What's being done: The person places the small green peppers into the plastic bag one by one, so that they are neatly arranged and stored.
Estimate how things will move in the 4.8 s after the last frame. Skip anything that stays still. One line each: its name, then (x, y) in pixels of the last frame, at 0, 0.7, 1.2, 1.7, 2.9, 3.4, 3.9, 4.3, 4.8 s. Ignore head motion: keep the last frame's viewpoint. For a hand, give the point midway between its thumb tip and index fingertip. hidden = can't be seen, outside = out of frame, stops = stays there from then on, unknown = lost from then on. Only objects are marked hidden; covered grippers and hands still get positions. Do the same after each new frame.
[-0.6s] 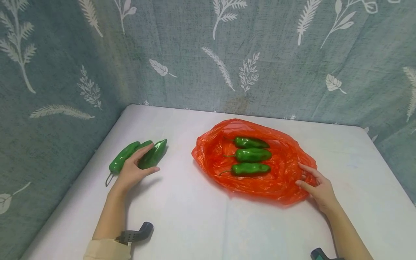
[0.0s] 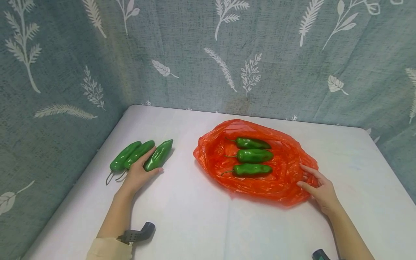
small green pepper: (159, 155) (162, 159) (167, 160) (172, 151) (207, 136) (226, 133) (247, 137) (256, 142) (257, 144)
left hand: (155, 157) (158, 161) (162, 162) (166, 153) (199, 139) (218, 135) (237, 138) (246, 142) (246, 143)

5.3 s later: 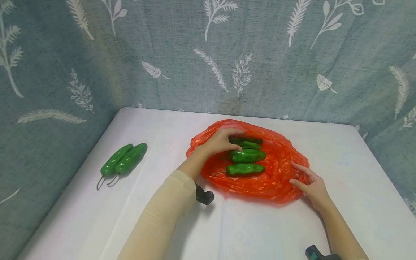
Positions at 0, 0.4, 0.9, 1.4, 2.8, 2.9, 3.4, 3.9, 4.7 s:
small green pepper: (131, 159) (131, 159) (131, 159) (131, 159) (131, 159) (131, 159) (131, 159) (138, 158) (150, 162)
left hand: (238, 140) (235, 140) (225, 140) (209, 146) (140, 147) (136, 148) (131, 150) (135, 157) (147, 162)

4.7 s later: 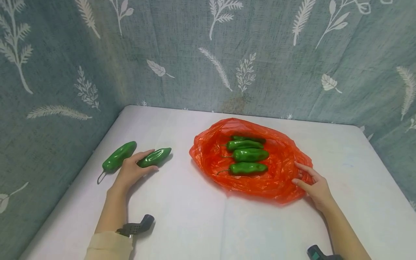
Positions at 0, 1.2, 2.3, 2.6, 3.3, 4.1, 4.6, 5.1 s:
small green pepper: (155, 158) (174, 136) (221, 124) (239, 125) (253, 139) (250, 142) (249, 142) (247, 143)
left hand: (151, 160) (171, 138) (215, 124) (232, 125) (247, 141) (244, 142) (240, 142) (235, 140)

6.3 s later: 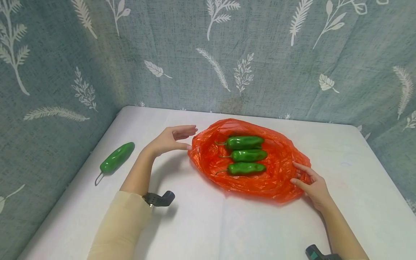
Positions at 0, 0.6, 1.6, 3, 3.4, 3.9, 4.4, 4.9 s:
small green pepper: (117, 158) (117, 158) (117, 158) (120, 157) (125, 158) (136, 157) (143, 153) (155, 144)
left hand: (189, 138) (165, 139) (119, 148) (113, 158) (117, 158) (127, 157) (136, 153) (148, 145)

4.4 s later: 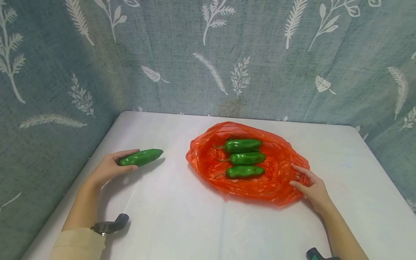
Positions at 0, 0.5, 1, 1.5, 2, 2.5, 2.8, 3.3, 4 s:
small green pepper: (140, 158) (152, 149) (168, 142) (189, 139) (217, 144) (237, 151) (245, 155) (249, 159) (246, 159)
left hand: (134, 158) (146, 150) (161, 143) (181, 139) (208, 144) (229, 152) (237, 155) (241, 159) (236, 158)

